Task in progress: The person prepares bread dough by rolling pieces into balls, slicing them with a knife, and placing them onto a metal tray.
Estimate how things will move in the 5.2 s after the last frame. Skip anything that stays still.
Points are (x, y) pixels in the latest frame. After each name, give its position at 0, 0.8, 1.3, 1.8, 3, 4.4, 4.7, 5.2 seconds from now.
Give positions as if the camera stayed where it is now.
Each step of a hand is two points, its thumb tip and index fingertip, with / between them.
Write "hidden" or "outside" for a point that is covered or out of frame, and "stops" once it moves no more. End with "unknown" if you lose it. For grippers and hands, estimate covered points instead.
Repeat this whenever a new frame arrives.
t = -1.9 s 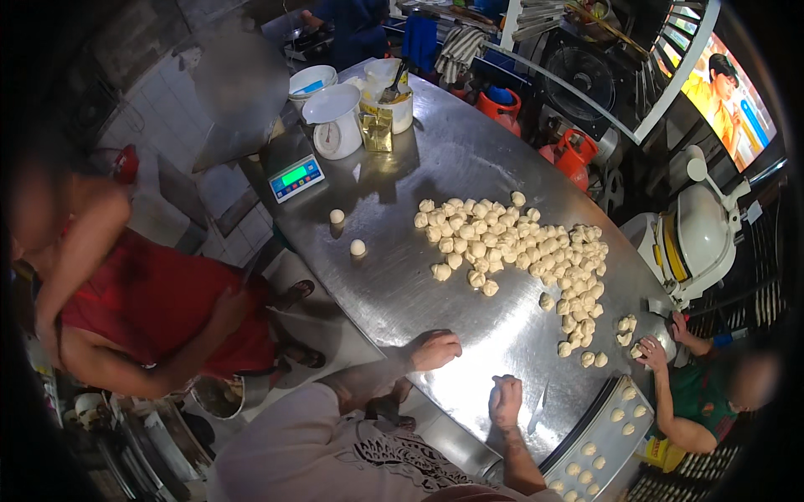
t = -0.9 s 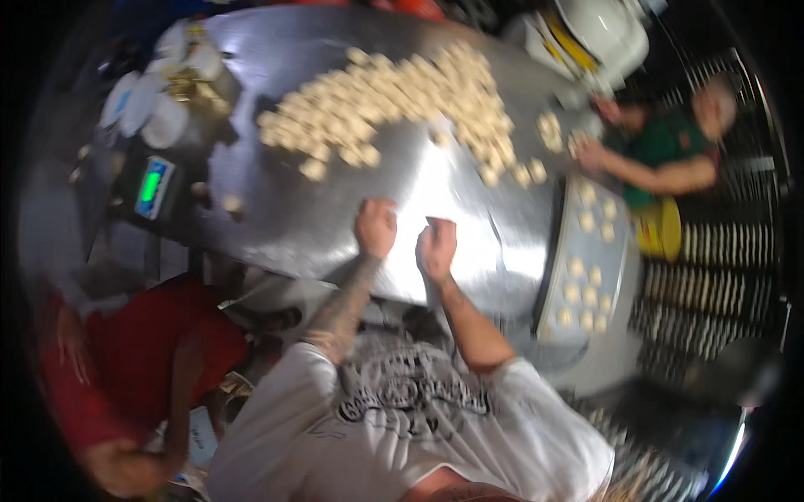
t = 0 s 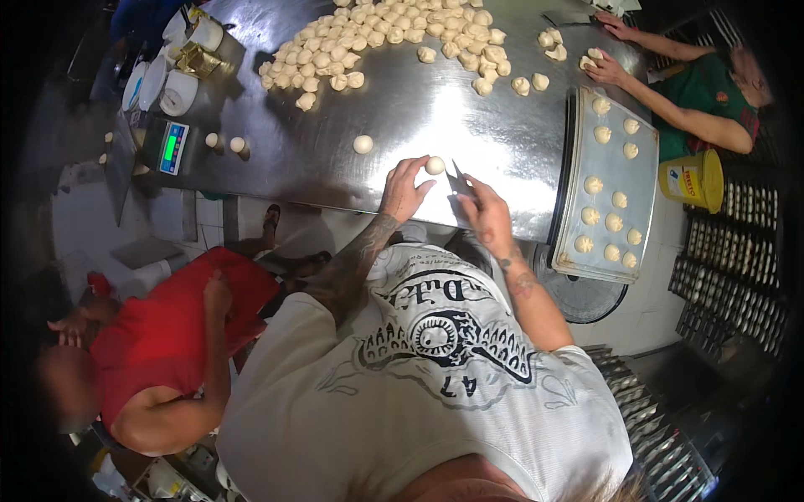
small knife: (462, 181) (455, 196) (417, 181) (365, 141) (489, 149) stops
dough ball: (435, 164) (436, 171) (436, 171) (436, 171) (470, 183) hidden hidden hidden
dough ball: (363, 144) (363, 144) (370, 144) (373, 149) (439, 143) hidden hidden hidden
dough ball: hidden hidden hidden hidden hidden hidden (357, 87) (370, 169)
left hand: (433, 182)/(426, 157) (438, 184)/(435, 164) (396, 173)/(372, 144) (380, 159)/(371, 142) (443, 150)/(427, 127) (365, 106)/(349, 95) (356, 91)/(345, 84) (378, 162)/(369, 151)
right hand: (461, 195)/(463, 180) (459, 202)/(454, 184) (441, 193)/(433, 173) (390, 164)/(381, 146) (463, 190)/(466, 170) (449, 115)/(451, 97) (348, 57)/(350, 46) (462, 182)/(468, 168)

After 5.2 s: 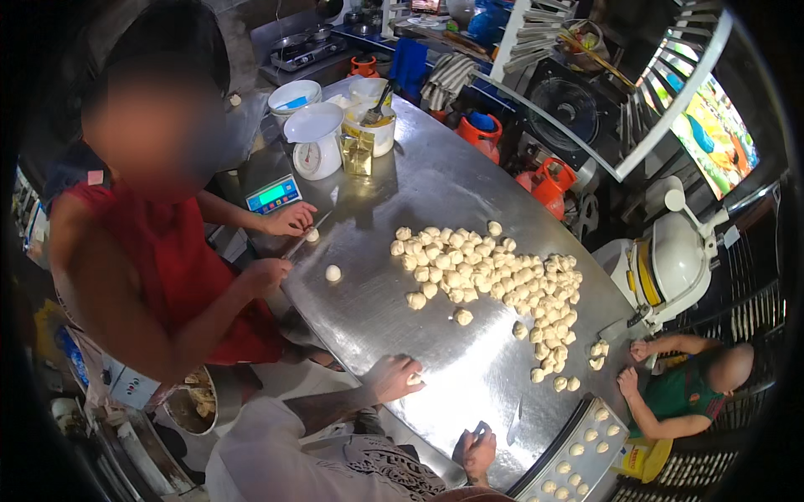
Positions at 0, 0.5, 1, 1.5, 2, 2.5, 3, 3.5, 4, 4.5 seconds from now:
left hand: (424, 377)/(423, 364) (441, 368)/(446, 361) (443, 368)/(448, 362) (429, 374)/(436, 368) (426, 373)/(433, 366) (439, 365)/(443, 360) (444, 361)/(449, 359) (425, 371)/(430, 369) (419, 380)/(424, 380) (425, 371)/(432, 371)
right hand: (473, 427)/(484, 419) (475, 409)/(473, 400) (474, 395)/(475, 386) (471, 414)/(469, 406) (476, 419)/(474, 412) (482, 401)/(479, 396) (477, 396)/(477, 392) (463, 413)/(464, 406) (464, 421)/(464, 414) (473, 414)/(470, 406)

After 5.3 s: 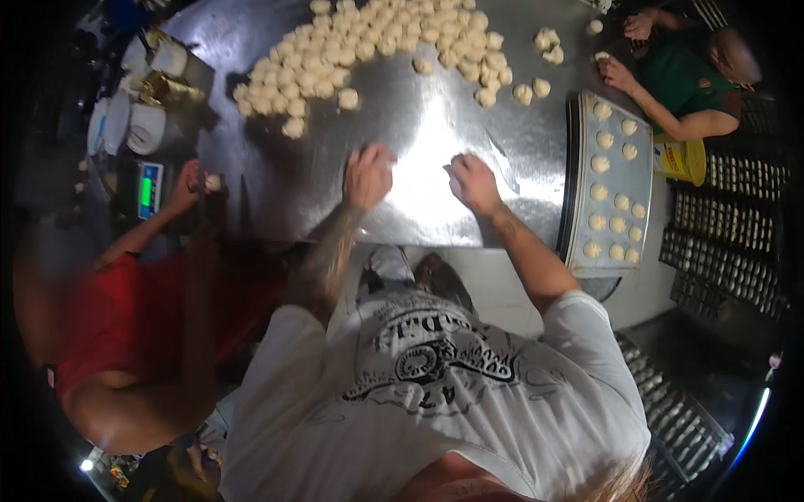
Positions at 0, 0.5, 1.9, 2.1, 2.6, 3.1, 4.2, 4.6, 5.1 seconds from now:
small knife: (502, 164) (502, 164) (478, 208) (471, 189) (384, 170) (406, 198) (507, 156) stops
dough ball: hidden hidden (453, 176) (453, 180) (461, 181) (461, 181) (565, 197) (648, 191) (647, 190)
dough ball: hidden hidden (373, 167) (373, 167) (379, 168) (385, 170) (522, 178) (632, 177) (626, 176)
left hand: (385, 167)/(392, 161) (397, 157)/(400, 150) (453, 186)/(446, 172) (456, 198)/(449, 176) (387, 179)/(375, 163) (391, 180)/(381, 165) (505, 182)/(497, 162) (613, 180)/(616, 161) (433, 150)/(454, 148)
right hand: (450, 174)/(444, 166) (439, 153)/(445, 141) (480, 211)/(471, 194) (477, 205)/(469, 189) (404, 187)/(392, 169) (426, 201)/(413, 182) (542, 199)/(552, 179) (634, 186)/(645, 182) (460, 171)/(460, 145)

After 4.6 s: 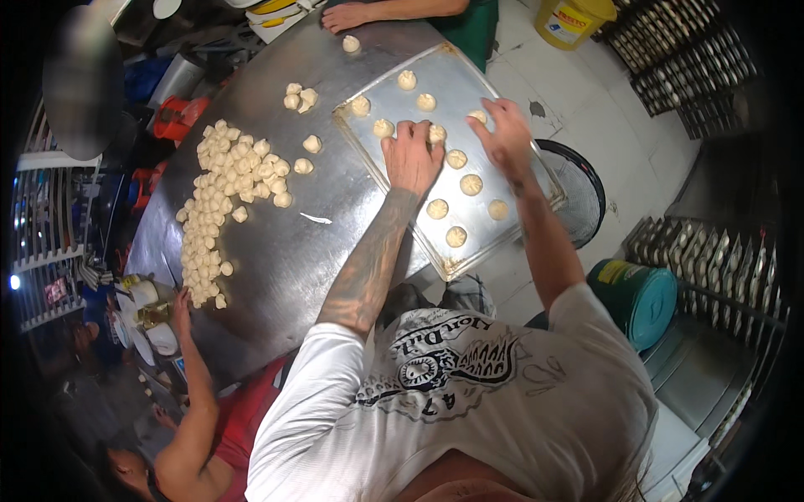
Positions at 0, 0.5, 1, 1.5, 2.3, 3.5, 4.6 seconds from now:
dough ball: (477, 119) (432, 143) hidden hidden hidden hidden hidden
dough ball: (436, 133) (405, 153) hidden hidden hidden hidden hidden
left hand: (441, 145)/(427, 124) (282, 264)/(299, 247) (228, 217)/(221, 209) (293, 265)/(283, 260) (291, 266)/(290, 260) (281, 266)/(282, 259) (277, 265)/(277, 260)
right hand: (476, 122)/(486, 104) (305, 265)/(295, 246) (241, 233)/(240, 221) (316, 266)/(305, 261) (307, 255)/(295, 255) (305, 250)/(299, 249) (310, 241)/(303, 241)

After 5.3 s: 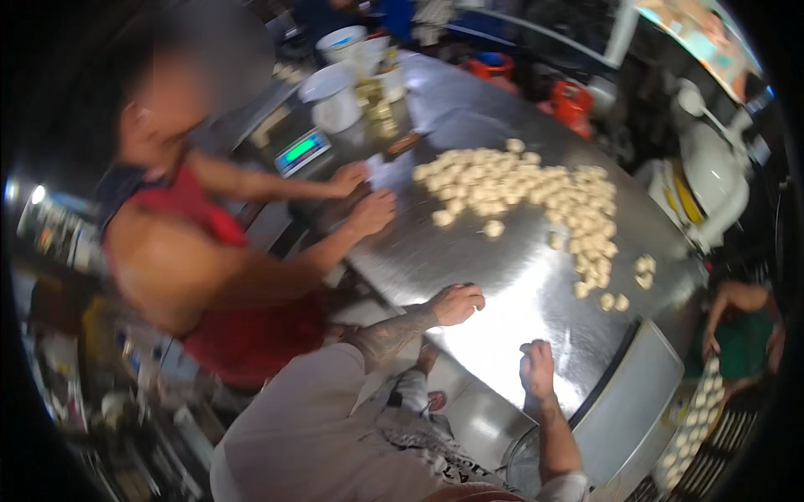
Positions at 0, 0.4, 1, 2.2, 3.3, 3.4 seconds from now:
small knife: (564, 342) (564, 342) (564, 342) (531, 350) (493, 303) (490, 300)
left hand: (473, 306)/(480, 305) (472, 302)/(478, 303) (483, 304)/(488, 305) (512, 345)/(520, 329) (479, 315)/(478, 290) (479, 314)/(481, 293)
right hand: (525, 349)/(522, 342) (523, 342)/(522, 333) (518, 338)/(520, 329) (523, 370)/(525, 352) (496, 330)/(499, 309) (490, 324)/(493, 304)

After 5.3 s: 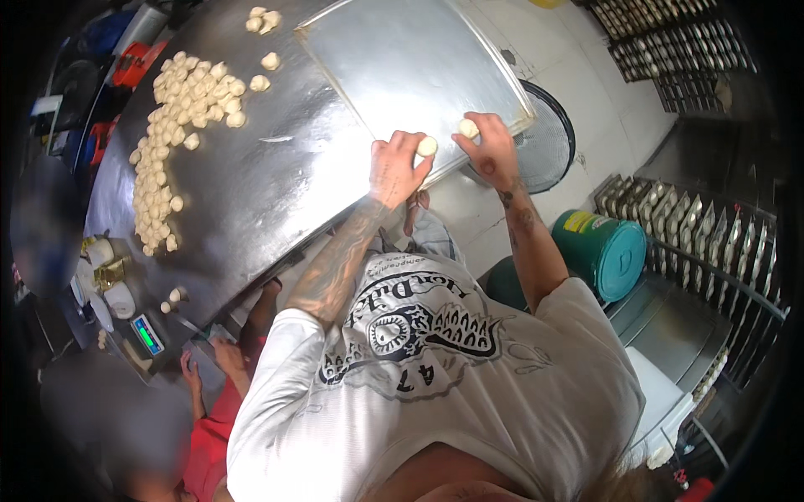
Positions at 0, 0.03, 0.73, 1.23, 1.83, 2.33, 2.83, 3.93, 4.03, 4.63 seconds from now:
dough ball: (467, 128) (468, 128) (454, 141) (442, 152) stops
dough ball: (427, 147) (426, 147) (413, 158) (403, 167) stops
left hand: (432, 161)/(422, 136) (430, 161)/(419, 136) (203, 190)/(188, 188) (251, 215)/(248, 210) (255, 216)/(252, 206) (253, 219)/(252, 210) (241, 199)/(238, 191) (246, 214)/(247, 209) (236, 203)/(237, 197) (249, 218)/(250, 213)
right hand: (462, 136)/(472, 114) (462, 135)/(472, 113) (209, 137)/(201, 127) (295, 186)/(284, 177) (283, 193)/(271, 196) (290, 181)/(278, 187) (266, 177)/(257, 181) (291, 178)/(280, 183) (271, 171)/(261, 175) (287, 187)/(275, 191)

